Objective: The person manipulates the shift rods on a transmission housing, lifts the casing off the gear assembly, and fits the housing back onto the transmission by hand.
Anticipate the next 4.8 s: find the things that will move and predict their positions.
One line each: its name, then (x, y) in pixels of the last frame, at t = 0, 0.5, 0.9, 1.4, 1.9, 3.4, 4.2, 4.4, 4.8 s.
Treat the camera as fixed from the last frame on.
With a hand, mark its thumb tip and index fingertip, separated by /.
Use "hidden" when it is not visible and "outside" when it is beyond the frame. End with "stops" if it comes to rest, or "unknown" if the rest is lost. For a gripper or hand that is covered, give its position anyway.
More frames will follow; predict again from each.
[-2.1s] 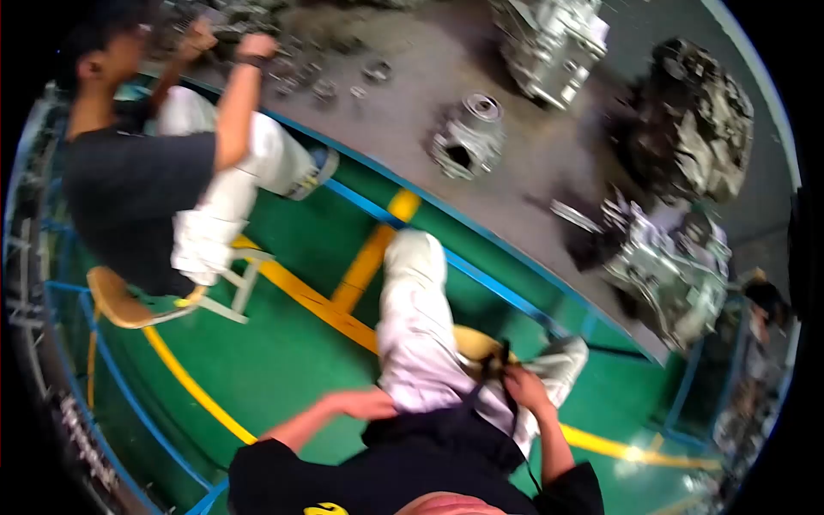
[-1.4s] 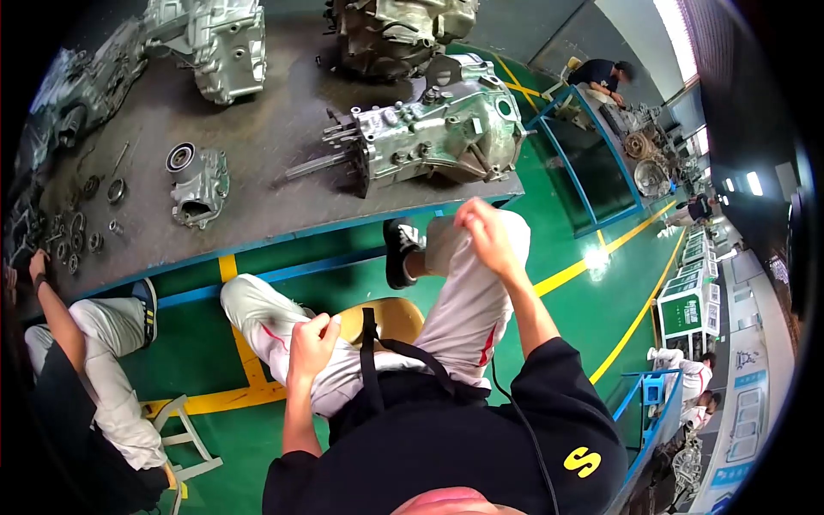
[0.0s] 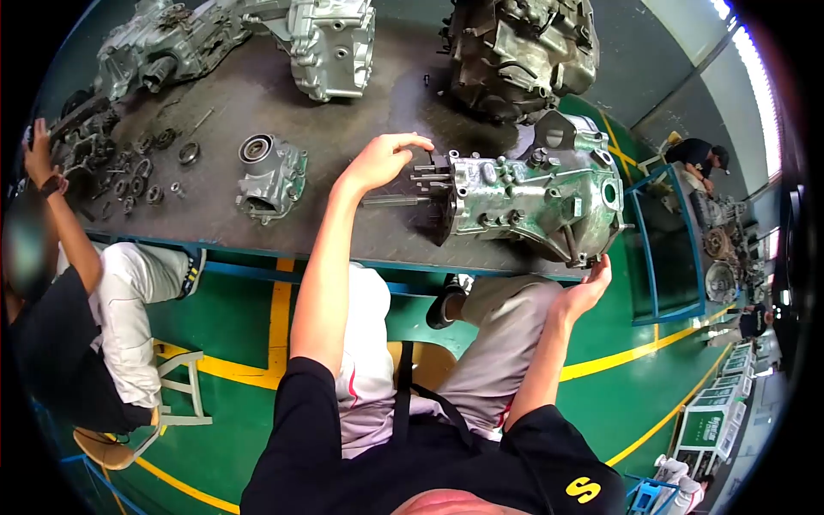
steel shift rod with lever arm: (433, 169) (435, 168) (433, 168) (432, 170) (384, 173) (411, 175) (423, 174) stops
left hand: (408, 157)/(428, 152) (426, 142)/(429, 150) (412, 146)/(429, 136) (421, 137)/(429, 127) (365, 144)/(377, 134) (394, 186)/(407, 179) (415, 183)/(423, 176) (416, 183)/(423, 175) (413, 175)/(419, 168)
right hand: (608, 270)/(605, 252) (605, 258)/(615, 251) (589, 267)/(616, 259) stops

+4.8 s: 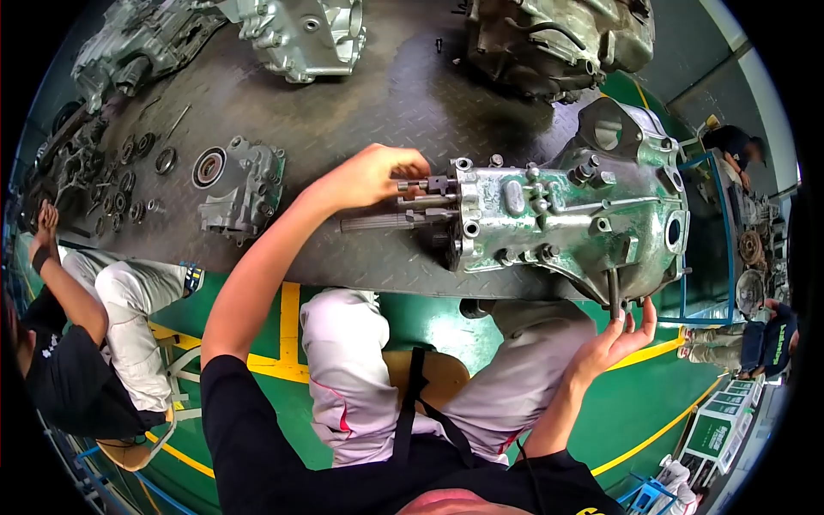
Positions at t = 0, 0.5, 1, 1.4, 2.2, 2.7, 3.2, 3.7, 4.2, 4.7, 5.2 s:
left hand: (411, 184)/(419, 174) outside/(229, 479) unknown
right hand: (626, 317)/(647, 304) (598, 452)/(576, 456) outside outside (512, 393)/(515, 391) (459, 388)/(462, 376) (463, 383)/(467, 368) (455, 381)/(466, 369) (439, 382)/(445, 366) (451, 379)/(445, 358) (482, 373)/(476, 353)

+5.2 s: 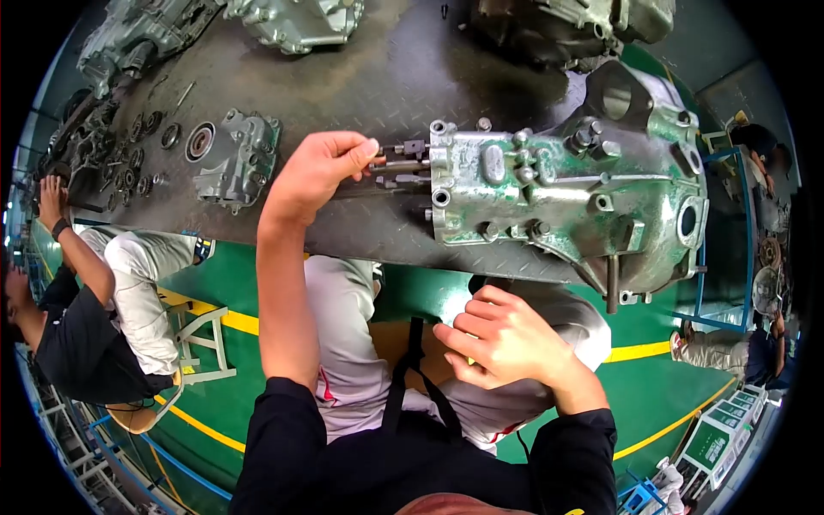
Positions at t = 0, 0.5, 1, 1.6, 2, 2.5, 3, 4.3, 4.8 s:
left hand: (375, 148)/(377, 163) (380, 146)/(386, 162) (386, 144)/(387, 166) (388, 145)/(388, 167) (389, 144)/(388, 166) (394, 146)/(393, 168) (392, 148)/(394, 164) (391, 144)/(395, 164) (378, 146)/(382, 164)
right hand: (454, 356)/(449, 334) (441, 354)/(435, 334) (454, 348)/(444, 327) (444, 339)/(432, 316) (452, 338)/(441, 316) (471, 345)/(462, 317) (477, 339)/(466, 306) (506, 336)/(498, 303) (517, 322)/(514, 296)

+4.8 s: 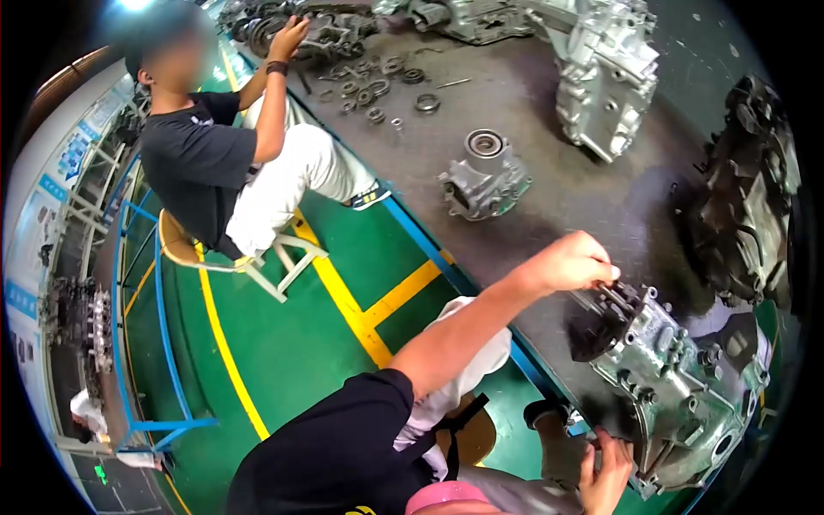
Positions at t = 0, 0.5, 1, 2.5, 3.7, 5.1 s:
steel shift rod with lever arm: (618, 295) (620, 299) (624, 299) (636, 293) stops
left hand: (613, 272)/(601, 283) (620, 277)/(606, 290) (619, 277)/(606, 288) (615, 236)/(609, 243) (602, 227)/(584, 248) (624, 388)/(640, 375)
right hand: (587, 450)/(599, 431) (586, 446)/(599, 422) (592, 456)/(608, 435) (560, 441)/(580, 413) (554, 420)/(568, 406) (658, 400)/(680, 391)

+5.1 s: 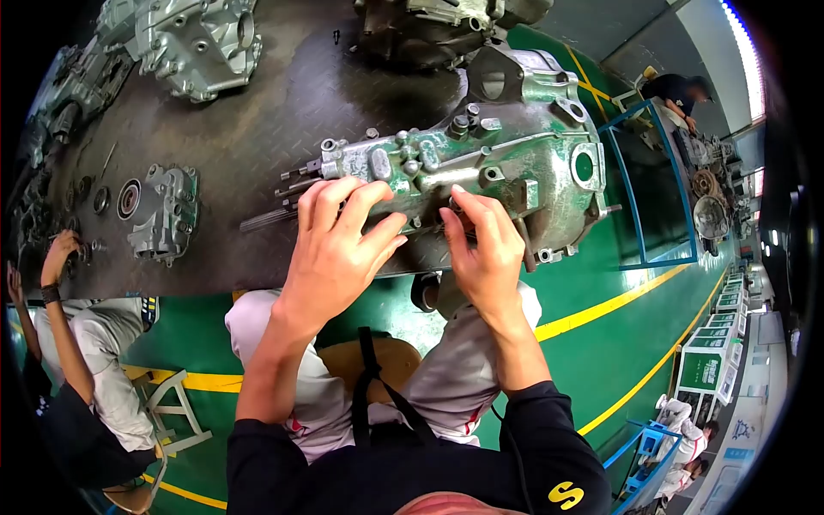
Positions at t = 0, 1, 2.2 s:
left hand: (394, 243)/(391, 221) (397, 235)/(387, 218) (327, 197)/(314, 207)
right hand: (447, 213)/(454, 188) (437, 238)/(440, 213) (391, 230)/(408, 220)

